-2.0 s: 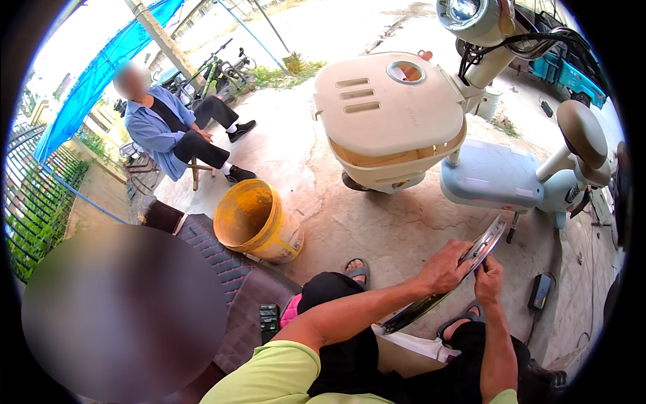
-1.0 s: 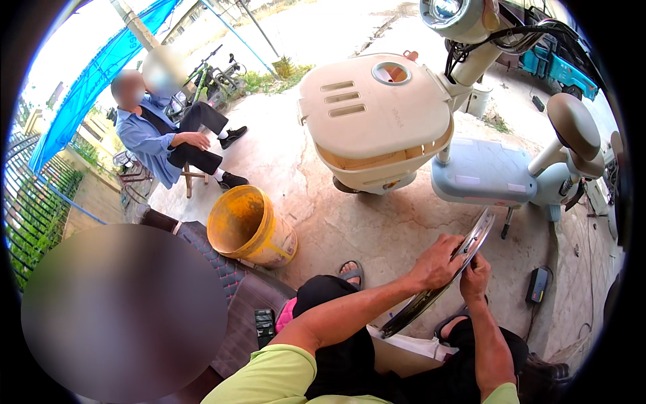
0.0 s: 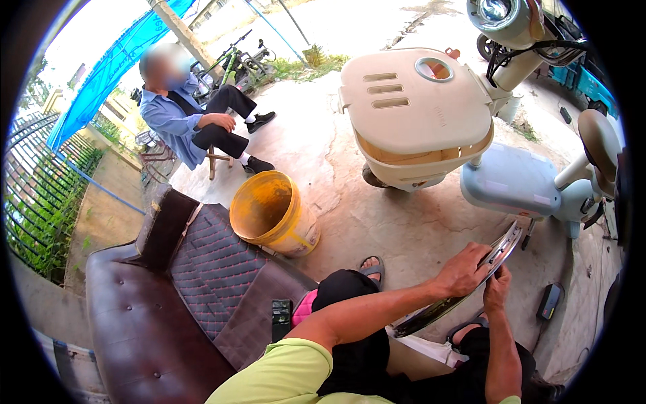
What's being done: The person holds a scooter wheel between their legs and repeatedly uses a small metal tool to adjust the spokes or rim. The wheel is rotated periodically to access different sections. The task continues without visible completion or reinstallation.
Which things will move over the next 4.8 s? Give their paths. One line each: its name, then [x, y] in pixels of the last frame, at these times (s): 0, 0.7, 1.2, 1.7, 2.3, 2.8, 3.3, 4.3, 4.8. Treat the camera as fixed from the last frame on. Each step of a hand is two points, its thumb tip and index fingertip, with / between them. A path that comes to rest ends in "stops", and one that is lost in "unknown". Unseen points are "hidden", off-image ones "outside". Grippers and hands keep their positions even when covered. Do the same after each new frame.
left hand: [487, 265]/[489, 251] [486, 269]/[488, 254] [487, 270]/[488, 256] [487, 269]/[484, 261] [487, 269]/[482, 264] [487, 268]/[481, 263] [487, 267]/[482, 264] [484, 268]/[481, 262] [487, 268]/[488, 254]
right hand: [487, 264]/[485, 259] [487, 266]/[483, 265] [502, 264]/[500, 263] [502, 256]/[497, 254] [502, 256]/[496, 256] [501, 256]/[496, 253] [500, 256]/[495, 252] [500, 254]/[497, 248] [492, 264]/[487, 260]

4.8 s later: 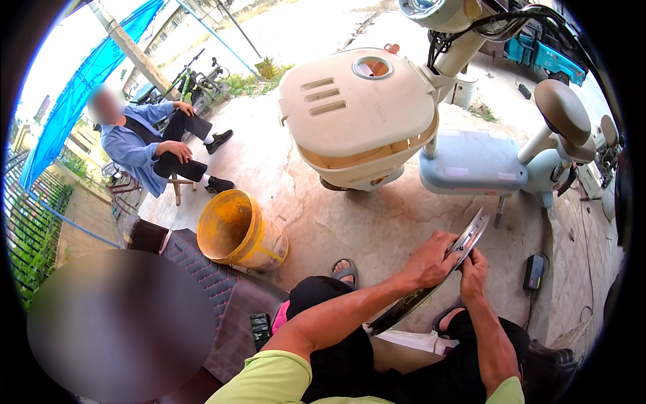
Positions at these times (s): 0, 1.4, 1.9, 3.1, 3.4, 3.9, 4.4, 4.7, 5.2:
left hand: [454, 254]/[454, 240] [451, 251]/[450, 236] [453, 251]/[452, 235] [452, 245]/[451, 230] [445, 243]/[444, 232] [444, 245]/[440, 246] stops
right hand: [461, 249]/[455, 246] [463, 243]/[457, 244] [463, 243]/[458, 239] [454, 238]/[452, 233] [448, 234]/[445, 230] [452, 233]/[449, 229] stops

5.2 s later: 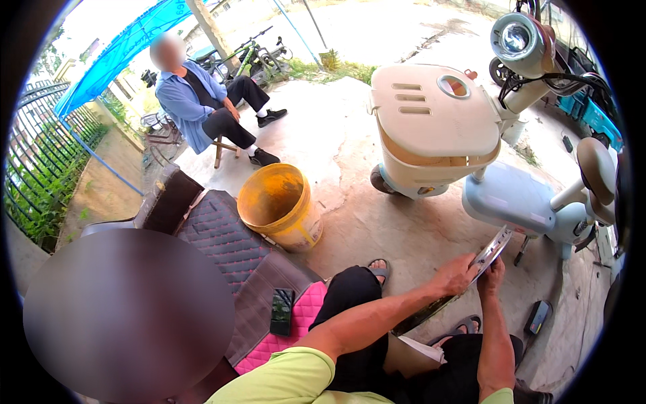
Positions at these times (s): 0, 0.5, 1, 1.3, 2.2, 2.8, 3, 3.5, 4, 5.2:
left hand: [478, 265]/[473, 267] [478, 266]/[471, 269] [478, 266]/[472, 267] [479, 264]/[473, 266] [476, 266]/[470, 266] [476, 265]/[469, 267] [475, 265]/[469, 266] [475, 264]/[472, 259] [475, 257]/[471, 252] [400, 177]/[433, 197]

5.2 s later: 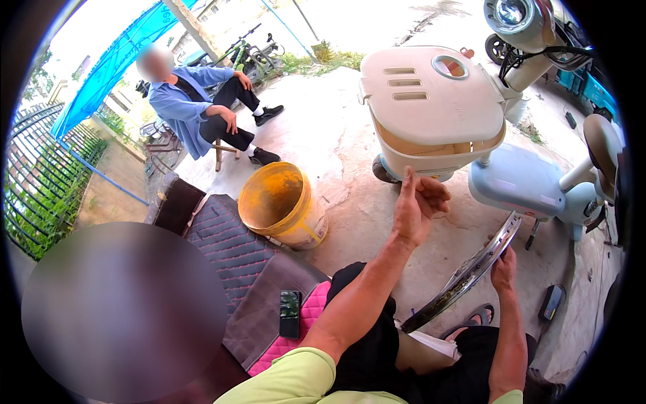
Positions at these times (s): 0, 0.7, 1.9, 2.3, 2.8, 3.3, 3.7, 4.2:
left hand: [400, 168]/[436, 188] [406, 168]/[445, 174] [434, 184]/[454, 178] [483, 240]/[480, 227] [494, 257]/[493, 235] [492, 258]/[487, 247] [482, 254]/[477, 248] [482, 253]/[477, 246]
right hand: [493, 244]/[490, 237] [493, 244]/[489, 237] [494, 245]/[490, 237] [492, 243]/[488, 238] [490, 246]/[488, 241] [488, 253]/[486, 248] [481, 259]/[477, 251] [483, 258]/[482, 247]

